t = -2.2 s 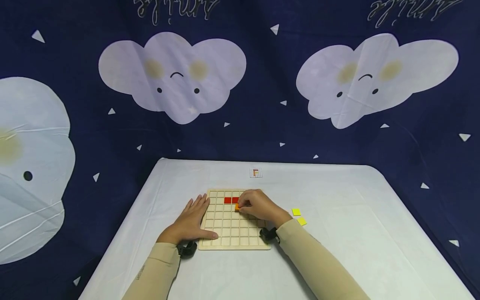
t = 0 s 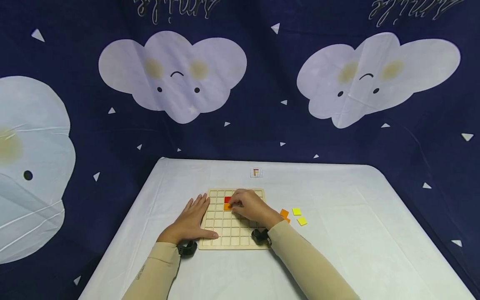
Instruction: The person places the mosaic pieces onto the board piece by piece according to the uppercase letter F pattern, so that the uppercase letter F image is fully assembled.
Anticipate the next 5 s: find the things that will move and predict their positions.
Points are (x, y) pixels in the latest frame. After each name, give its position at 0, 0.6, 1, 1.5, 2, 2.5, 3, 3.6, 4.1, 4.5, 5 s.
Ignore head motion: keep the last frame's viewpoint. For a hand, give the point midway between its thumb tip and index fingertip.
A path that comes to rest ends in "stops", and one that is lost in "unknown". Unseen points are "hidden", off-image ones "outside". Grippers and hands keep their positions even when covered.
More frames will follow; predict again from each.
orange square tile: (283, 213) (283, 213) (283, 213) (283, 213) (284, 215) (284, 214) (283, 213) (282, 208) (279, 206) (271, 205) (264, 203)
right hand: (231, 208) (262, 203) (279, 204) (284, 215) (285, 215) (283, 215) (283, 214) (284, 211) (280, 208) (273, 207) (266, 205)

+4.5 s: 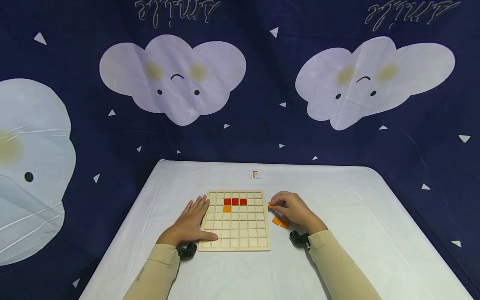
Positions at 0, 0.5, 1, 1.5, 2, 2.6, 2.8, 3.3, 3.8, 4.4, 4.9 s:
orange square tile: (271, 207) (263, 204) (259, 204) (253, 205) (246, 204) (238, 204) (237, 203) (229, 210) (225, 216) stops
right hand: (272, 208) (265, 207) (260, 206) (254, 206) (247, 207) (240, 206) (239, 207) (231, 211) (226, 218) (226, 220) (240, 207)

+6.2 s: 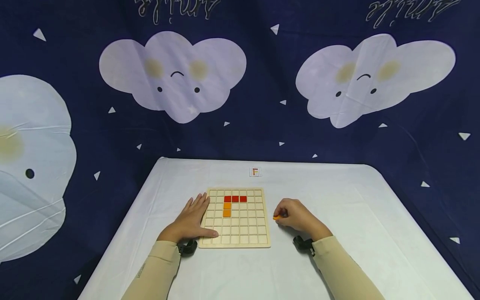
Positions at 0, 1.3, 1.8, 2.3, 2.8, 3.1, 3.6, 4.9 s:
orange square tile: (277, 217) (238, 215) (225, 221) stops
orange square tile: (285, 221) (285, 221) (285, 221) (285, 221) (285, 221) (285, 221) (285, 221) (246, 214)
right hand: (276, 220) (239, 218) (226, 224) (226, 225) (232, 225) (256, 219) (286, 224) (248, 219)

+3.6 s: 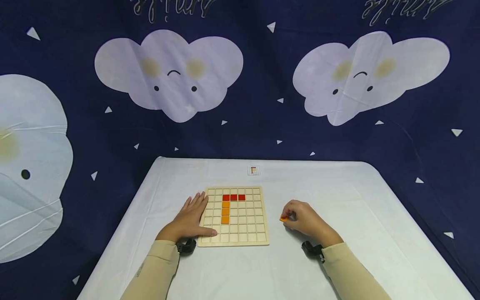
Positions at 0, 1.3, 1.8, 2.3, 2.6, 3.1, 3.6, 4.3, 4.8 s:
orange square tile: (283, 219) (244, 212) (227, 227) stops
right hand: (284, 221) (246, 217) (230, 231) (226, 233) (226, 232) (237, 224) (284, 207) (294, 209) (295, 210)

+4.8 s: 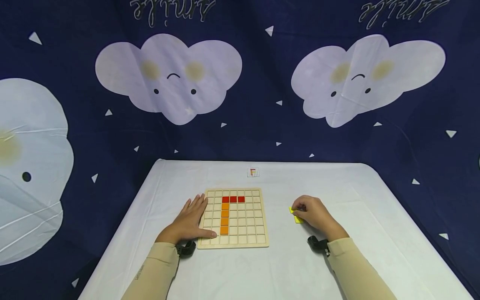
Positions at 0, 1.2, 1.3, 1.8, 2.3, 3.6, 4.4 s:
yellow square tile: (292, 210) (249, 208) (244, 209) (233, 215) stops
yellow square tile: (298, 220) (298, 220) (298, 220) (298, 220) (298, 220) (298, 221) (273, 212)
right hand: (294, 212) (251, 211) (246, 212) (234, 216) (234, 217) (300, 223) (278, 214)

